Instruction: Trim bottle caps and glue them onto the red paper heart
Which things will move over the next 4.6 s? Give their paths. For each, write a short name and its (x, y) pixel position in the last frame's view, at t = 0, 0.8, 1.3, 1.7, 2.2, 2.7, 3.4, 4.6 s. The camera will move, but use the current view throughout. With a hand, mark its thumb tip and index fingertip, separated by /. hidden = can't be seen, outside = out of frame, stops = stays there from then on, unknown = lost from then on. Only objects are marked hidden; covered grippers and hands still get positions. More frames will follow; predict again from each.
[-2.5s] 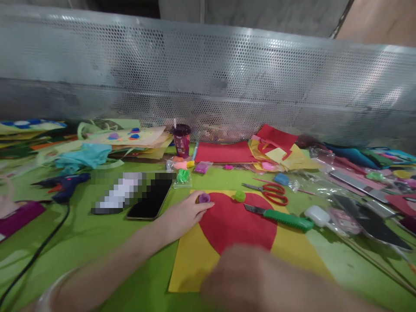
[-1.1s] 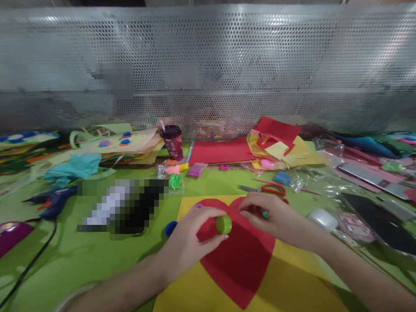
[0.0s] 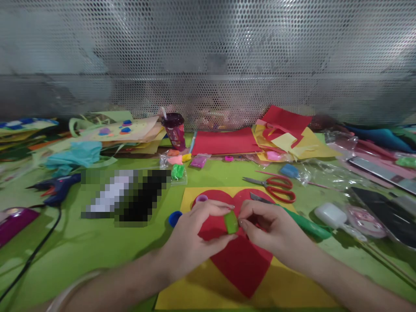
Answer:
green bottle cap: (231, 223) (225, 208) (226, 216) (226, 216) (226, 215) (226, 216) (227, 211) (221, 205)
green utility knife: (298, 220) (276, 203) (259, 222) (260, 224) (259, 224) (262, 227) (268, 229) (254, 250)
left hand: (231, 234)/(229, 215) (226, 222)/(224, 199) (229, 229)/(228, 204) (228, 229)/(229, 203) (226, 226)/(230, 203) (227, 224)/(232, 202) (225, 219)/(231, 196) (220, 206)/(221, 199)
right hand: (241, 225)/(244, 231) (271, 203)/(267, 207) (244, 217)/(270, 235) (244, 216)/(268, 236) (242, 216)/(265, 234) (242, 215)/(265, 233) (249, 203)/(256, 225) (234, 216)/(240, 231)

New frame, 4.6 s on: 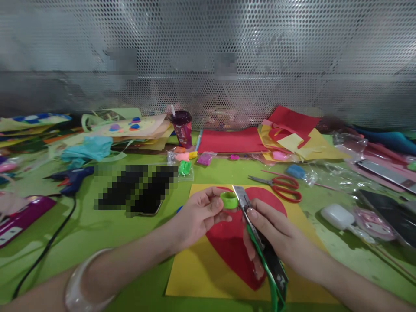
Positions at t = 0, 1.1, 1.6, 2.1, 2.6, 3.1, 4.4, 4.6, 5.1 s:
green utility knife: (262, 244) (277, 243) (271, 250) (275, 251) (269, 252) (266, 254) (262, 251) (269, 242) (267, 242)
left hand: (230, 200)/(229, 194) (232, 209)/(232, 200) (227, 203)/(231, 193) (228, 204)/(233, 193) (228, 200)/(233, 188) (229, 205)/(234, 190) (230, 203)/(228, 193) (235, 210)/(227, 198) (237, 207)/(244, 204)
right hand: (242, 211)/(247, 226) (255, 201)/(258, 222) (246, 210)/(248, 228) (248, 208)/(252, 226) (244, 214)/(249, 232) (242, 217)/(246, 237) (247, 216)/(252, 236) (255, 204)/(255, 220) (248, 213)/(242, 181)

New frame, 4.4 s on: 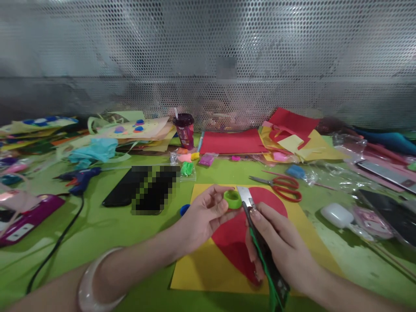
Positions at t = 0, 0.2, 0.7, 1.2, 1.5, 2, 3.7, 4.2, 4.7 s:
green bottle cap: (232, 199) (234, 199) (231, 202) (229, 205) (211, 193) stops
green utility knife: (262, 244) (268, 236) (266, 236) (285, 210) (295, 211) (317, 216) stops
left hand: (231, 200)/(229, 191) (236, 208)/(229, 197) (238, 205)/(245, 202) (226, 206)/(231, 219) (151, 249)/(173, 228) (215, 202)/(223, 195) (201, 201)/(216, 194) (204, 200)/(216, 193) (203, 198)/(218, 192)
right hand: (248, 212)/(253, 232) (256, 201)/(255, 217) (249, 209)/(243, 181) (264, 181)/(260, 166) (268, 187)/(266, 180) (253, 194)/(247, 183) (209, 286)/(202, 254) (248, 220)/(235, 195) (269, 203)/(265, 193)

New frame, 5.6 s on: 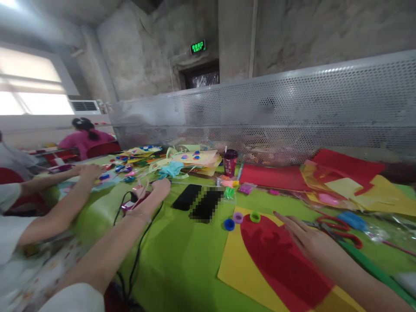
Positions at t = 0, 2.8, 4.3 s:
green bottle cap: (255, 217) (256, 219) (272, 221)
left hand: (176, 179)/(172, 174) (262, 225)/(257, 215) (278, 232)/(271, 212)
right hand: (295, 230)/(276, 218) (374, 286)/(364, 304) unknown

